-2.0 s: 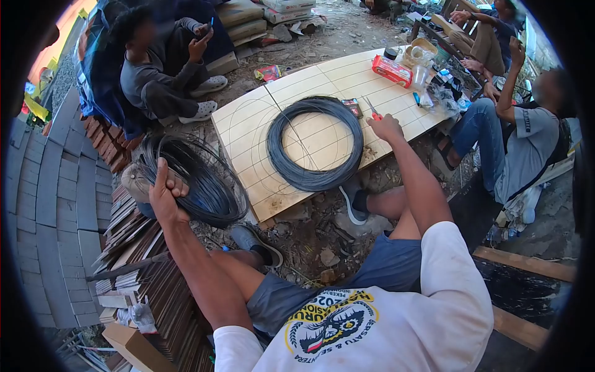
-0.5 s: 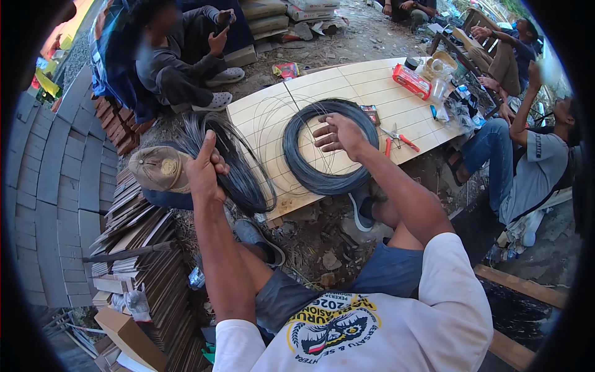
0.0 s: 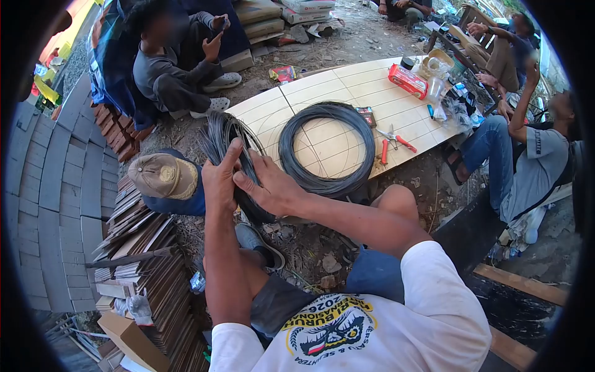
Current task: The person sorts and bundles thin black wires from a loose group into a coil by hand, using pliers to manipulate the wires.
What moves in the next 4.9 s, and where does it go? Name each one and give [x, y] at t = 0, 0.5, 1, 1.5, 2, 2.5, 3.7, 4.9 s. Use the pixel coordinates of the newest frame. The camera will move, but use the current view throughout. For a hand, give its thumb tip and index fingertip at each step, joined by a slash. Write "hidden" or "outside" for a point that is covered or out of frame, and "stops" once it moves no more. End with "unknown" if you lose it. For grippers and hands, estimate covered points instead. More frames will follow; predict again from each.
loose bundle of black wire loops: [236, 167] [227, 175] [193, 192] [201, 190] [227, 186] [222, 195] [230, 191] [230, 160]
tight round coil of black wire: [327, 149] [327, 149] [327, 149] [327, 149] [327, 149] [327, 149] [328, 150] [316, 113]
left hand: [236, 140]/[232, 155] [224, 160]/[224, 163] [156, 173]/[168, 169] [167, 161]/[179, 157] [223, 149]/[233, 152] [194, 162]/[203, 162] [207, 160]/[215, 159] [230, 133]/[230, 150]
right hand: [238, 178]/[257, 151] [223, 209]/[231, 163] [330, 147]/[350, 124] [285, 120]/[290, 122] [239, 186]/[234, 164] [343, 142]/[355, 135] [354, 150]/[379, 132] [333, 103]/[338, 101]

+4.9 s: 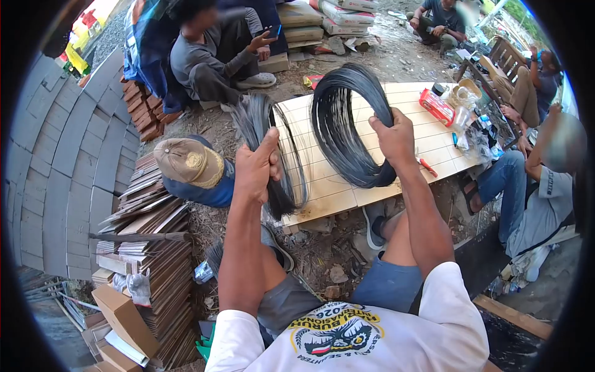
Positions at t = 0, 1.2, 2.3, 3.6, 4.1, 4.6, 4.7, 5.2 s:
loose bundle of black wire loops: [271, 156] [264, 158] [210, 165] [242, 168] [241, 172] [259, 175] [262, 178] [275, 170]
tight round coil of black wire: [354, 126] [352, 158] stops
left hand: [276, 130]/[273, 146] [254, 128]/[252, 145] [204, 151]/[209, 163] [229, 142]/[227, 160] [226, 144]/[228, 162] [249, 143]/[255, 154] [245, 146]/[251, 159] [246, 155]/[250, 164]
right hand: [373, 119]/[377, 118] [381, 155]/[404, 137] [390, 151]/[398, 142] [383, 143]/[391, 131] [367, 141]/[377, 140] [273, 155]/[287, 150] [262, 159]/[278, 154] [247, 209]/[259, 170]

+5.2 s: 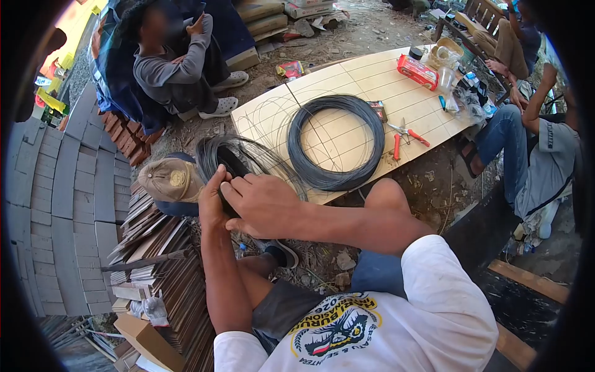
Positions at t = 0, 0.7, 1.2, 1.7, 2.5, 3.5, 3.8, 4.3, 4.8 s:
loose bundle of black wire loops: [246, 177] [247, 193] [248, 191] [252, 190] [229, 200] [208, 203] [203, 211] [199, 183] [198, 178]
red-handled pliers: [403, 135] [403, 135] [403, 135] [403, 135] [403, 135] [408, 132] [411, 120] [385, 125] [368, 116]
left hand: [217, 167]/[224, 175] [216, 167]/[220, 175] [222, 173]/[228, 174] [221, 164]/[234, 166] [180, 176]/[188, 180] [181, 174]/[190, 186] [199, 165]/[205, 183] [210, 151]/[214, 160] [208, 153]/[210, 156]
right hand: [222, 225]/[228, 182] [353, 88]/[362, 106] [341, 93]/[348, 114] [258, 143]/[267, 141] [388, 97]/[404, 93] [411, 134]/[419, 137] [411, 127]/[418, 133] [391, 121]/[394, 126] [373, 108]/[377, 113]

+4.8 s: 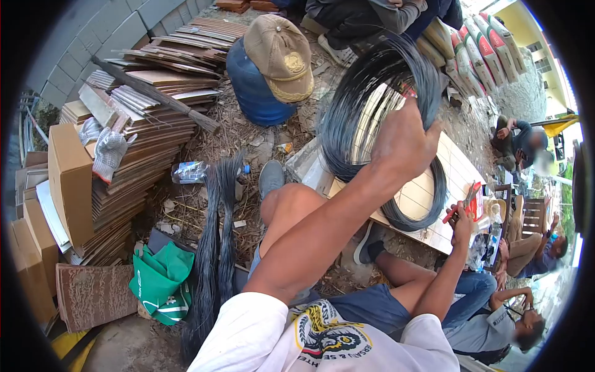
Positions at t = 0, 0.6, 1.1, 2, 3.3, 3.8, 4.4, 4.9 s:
loose bundle of black wire loops: [381, 112] [417, 139] [380, 117] [387, 124] [422, 218] [472, 314] [414, 299] [426, 325]
red-handled pliers: [462, 206] [416, 191] [371, 169] [357, 164] [436, 191] [422, 199] stops
left hand: [434, 125]/[420, 120] [432, 132]/[416, 133] [395, 118]/[383, 120] [396, 128]/[386, 127] [418, 174]/[410, 190] [494, 326]/[480, 318] outside outside
right hand: [462, 202]/[456, 205] [407, 202]/[399, 208] [366, 180]/[376, 186] [354, 181]/[363, 179] [434, 193]/[427, 193] [463, 218]/[452, 185] [395, 260]/[359, 221] [406, 270]/[370, 235]

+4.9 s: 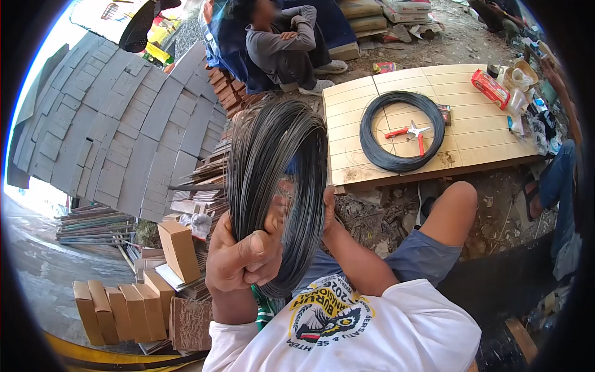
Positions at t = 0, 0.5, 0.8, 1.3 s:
loose bundle of black wire loops: [277, 195] [277, 201] [275, 209] [316, 221]
left hand: [255, 235]/[270, 220] [248, 280]/[264, 250] [203, 266]/[220, 247] [277, 207]/[282, 209]
right hand: [338, 186]/[283, 177] [339, 189]/[283, 182] [350, 205]/[334, 203] [350, 217]/[351, 223]

